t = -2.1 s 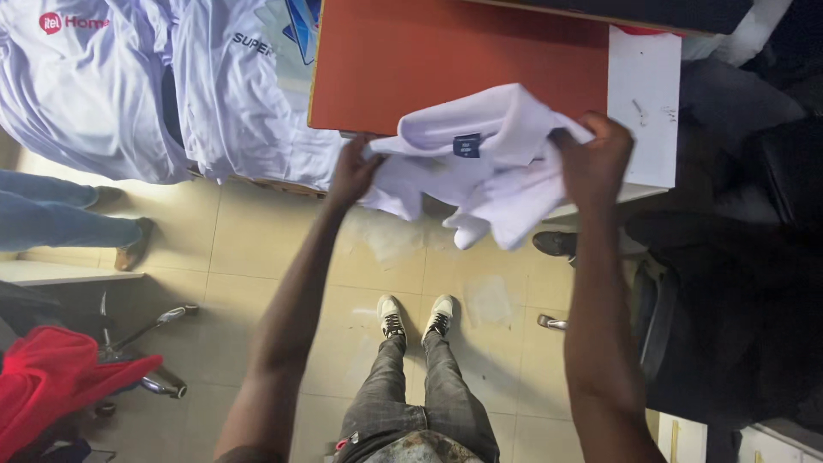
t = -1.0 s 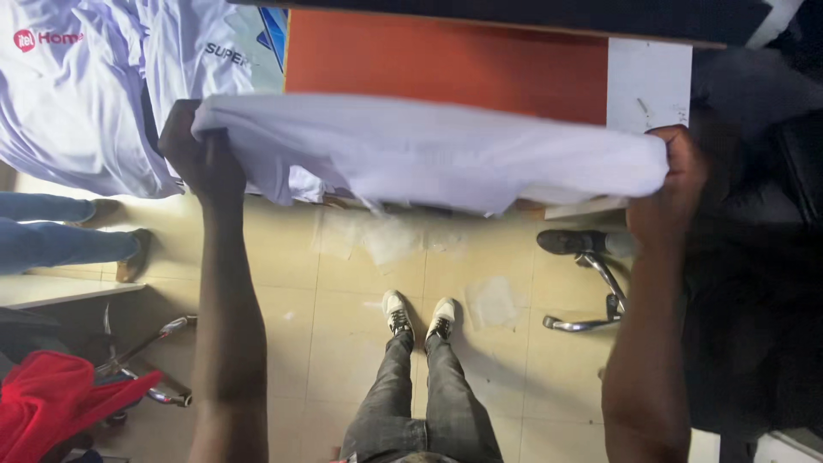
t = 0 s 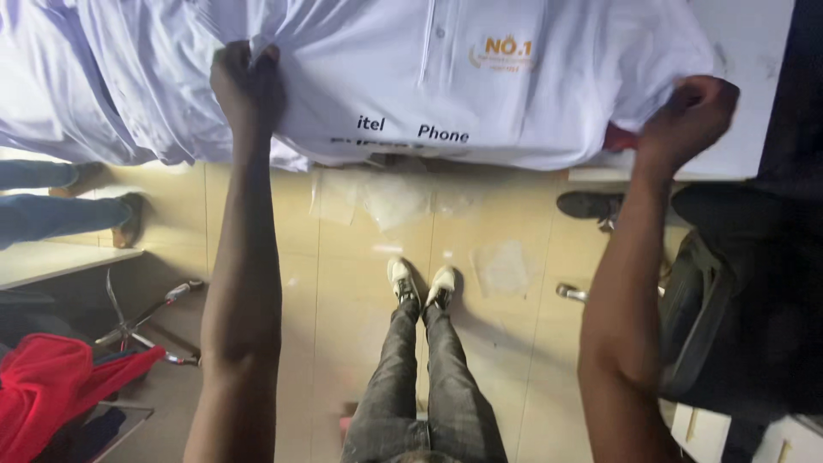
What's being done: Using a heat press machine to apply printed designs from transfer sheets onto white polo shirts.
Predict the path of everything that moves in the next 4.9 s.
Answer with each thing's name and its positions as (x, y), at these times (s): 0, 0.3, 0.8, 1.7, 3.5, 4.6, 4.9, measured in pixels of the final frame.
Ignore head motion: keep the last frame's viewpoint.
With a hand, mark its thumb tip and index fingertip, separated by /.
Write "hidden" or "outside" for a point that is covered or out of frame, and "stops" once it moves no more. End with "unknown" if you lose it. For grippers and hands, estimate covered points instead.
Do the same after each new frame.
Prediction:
white polo shirt: (444, 90) (433, 84) (441, 109) (447, 117) (442, 131) (429, 189) (462, 187)
left hand: (267, 45)/(261, 55) (269, 69)/(235, 59) (262, 111)/(262, 120) (312, 81)/(283, 27) (95, 89)/(134, 64) (128, 144)/(106, 158) (128, 166)/(152, 168)
right hand: (686, 96)/(682, 82) (620, 90)/(656, 86) (637, 119)/(672, 124) (587, 71)/(626, 22) outside/(728, 135) (717, 203)/(738, 183) outside

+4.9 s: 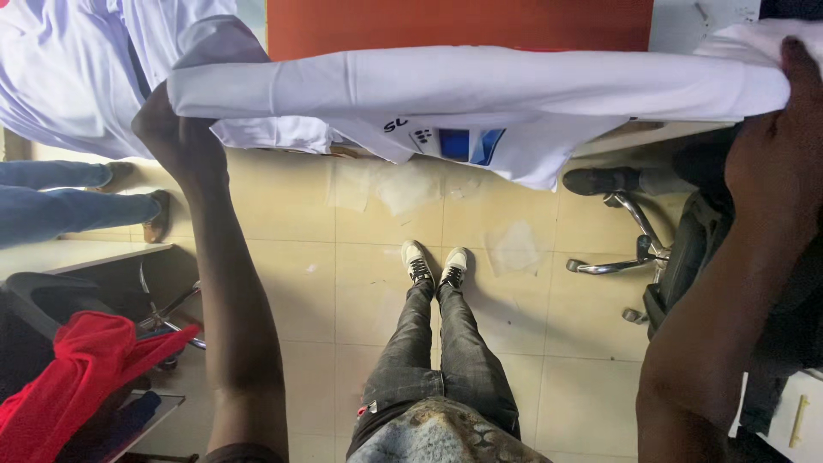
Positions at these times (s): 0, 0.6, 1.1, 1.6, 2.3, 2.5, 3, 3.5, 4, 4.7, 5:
white polo shirt: (469, 100) (485, 178) (456, 87) (454, 78) (460, 65) (460, 71) (464, 67) (463, 66) (456, 62) (457, 68) (457, 70)
left hand: (200, 100)/(217, 102) (260, 117)/(245, 101) (323, 37)/(290, 16) (291, 40)/(281, 33) (383, 117)/(338, 53) (337, 94)/(316, 76) (442, 88)/(424, 44) (324, 75)/(314, 73) (337, 71)/(322, 36) (410, 95)/(373, 45) (425, 132)/(417, 63)
right hand: (779, 92)/(795, 44) (665, 129)/(689, 101) (603, 44)/(621, 45) (629, 60)/(636, 44) (544, 93)/(597, 53) (595, 96)/(614, 77) (510, 75)/(510, 52) (533, 71)/(569, 33) (468, 66)/(458, 49) (458, 89)/(473, 36) (427, 102)/(441, 55)

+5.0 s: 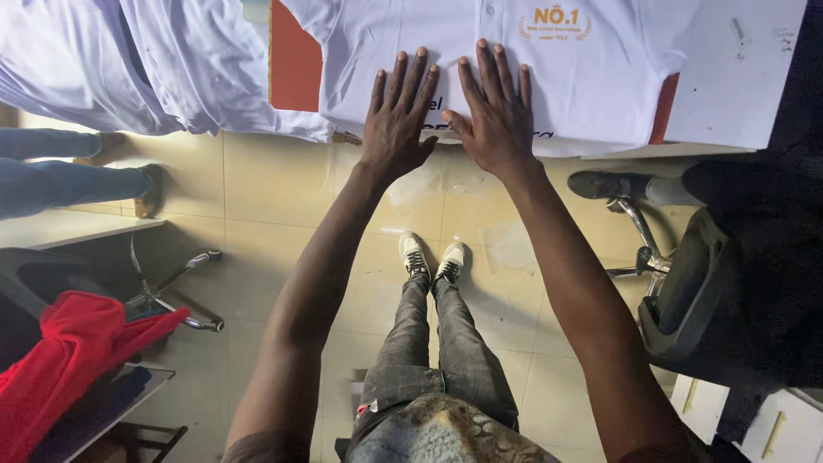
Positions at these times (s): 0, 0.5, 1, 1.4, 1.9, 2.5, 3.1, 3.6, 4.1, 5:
small red Ai logo transfer: hidden hidden hidden hidden hidden hidden hidden hidden outside (293, 97)
left hand: (438, 141)/(437, 70) (417, 139)/(440, 80) (284, 157)/(278, 141) (186, 106)/(180, 99) outside outside outside outside outside (287, 93)/(286, 95)
right hand: (443, 114)/(463, 63) (457, 114)/(476, 64) (253, 145)/(255, 147) (137, 63)/(140, 72) outside outside outside outside outside (291, 81)/(306, 74)

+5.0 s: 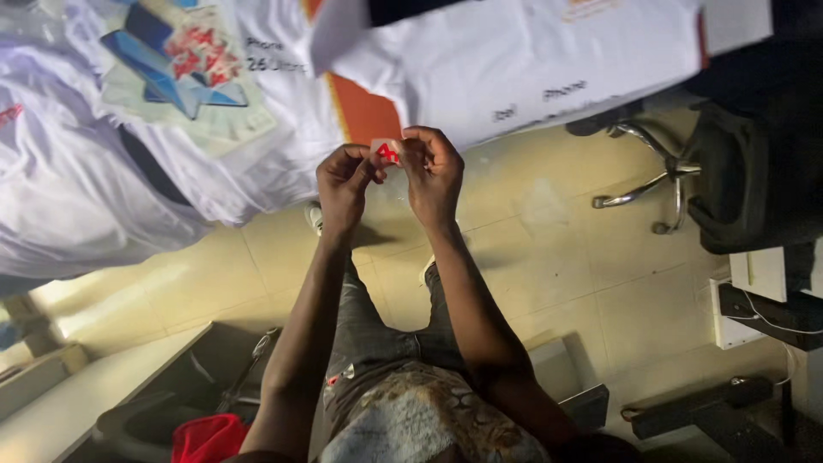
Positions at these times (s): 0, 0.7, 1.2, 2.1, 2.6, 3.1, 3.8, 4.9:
small red Ai logo transfer: (387, 153) (530, 93) (536, 106) (535, 108) (534, 107) (535, 107) (535, 102) (541, 101)
left hand: (378, 152)/(375, 154) (504, 129)/(507, 119) (519, 129)/(524, 114) (515, 133)/(528, 121) (518, 138)/(533, 119) (516, 133)/(529, 117) (507, 125)/(497, 120) (516, 132)/(533, 116)
right hand: (392, 140)/(400, 129) (543, 83)/(548, 78) (547, 100)/(549, 98) (540, 106)/(541, 102) (536, 105)/(540, 99) (541, 110)/(544, 103) (565, 113)/(572, 87) (555, 99)/(549, 98)

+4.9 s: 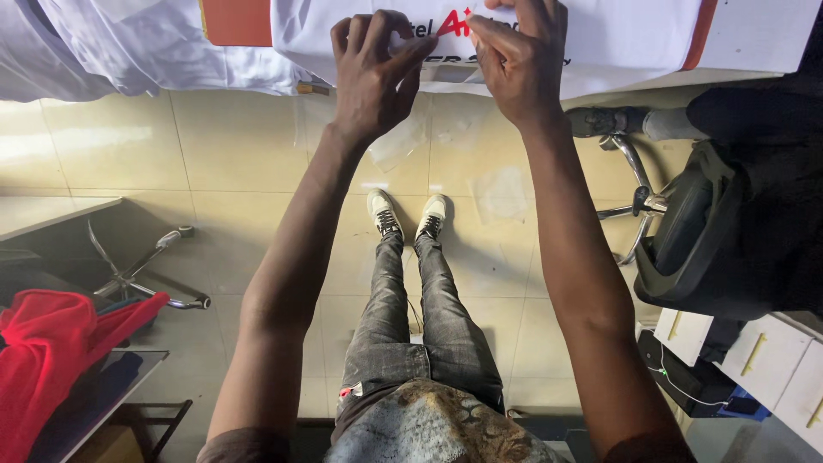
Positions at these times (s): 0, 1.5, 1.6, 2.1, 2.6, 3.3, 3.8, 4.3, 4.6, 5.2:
left hand: (411, 58)/(434, 41) (407, 64)/(429, 34) (405, 68)/(428, 37) (403, 74)/(428, 40) (408, 75)/(431, 30) (404, 75)/(426, 30) (350, 63)/(349, 24) (329, 65)/(333, 21) (330, 72)/(333, 22) (335, 77)/(331, 20)
right hand: (476, 29)/(467, 24) (470, 30)/(470, 20) (473, 33)/(470, 26) (477, 35)/(471, 29) (482, 39)/(467, 23) (484, 36)/(467, 17) (530, 32)/(521, 17) (573, 38)/(567, 24) stops

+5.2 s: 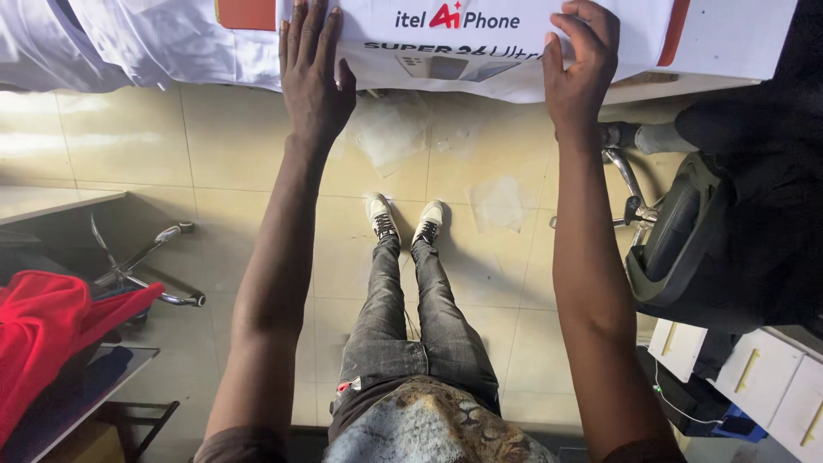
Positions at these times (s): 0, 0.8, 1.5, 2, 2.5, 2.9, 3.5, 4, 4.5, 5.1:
left hand: (338, 66)/(336, 10) (340, 79)/(333, 11) (407, 83)/(423, 42) (405, 80)/(428, 46) (396, 79)/(408, 35) (347, 70)/(342, 19) (450, 37)/(468, 29) unknown
right hand: (552, 32)/(550, 20) (557, 43)/(557, 12) (470, 28)/(464, 23) (467, 27)/(456, 22) (490, 30)/(478, 17) (549, 38)/(539, 29) outside unknown

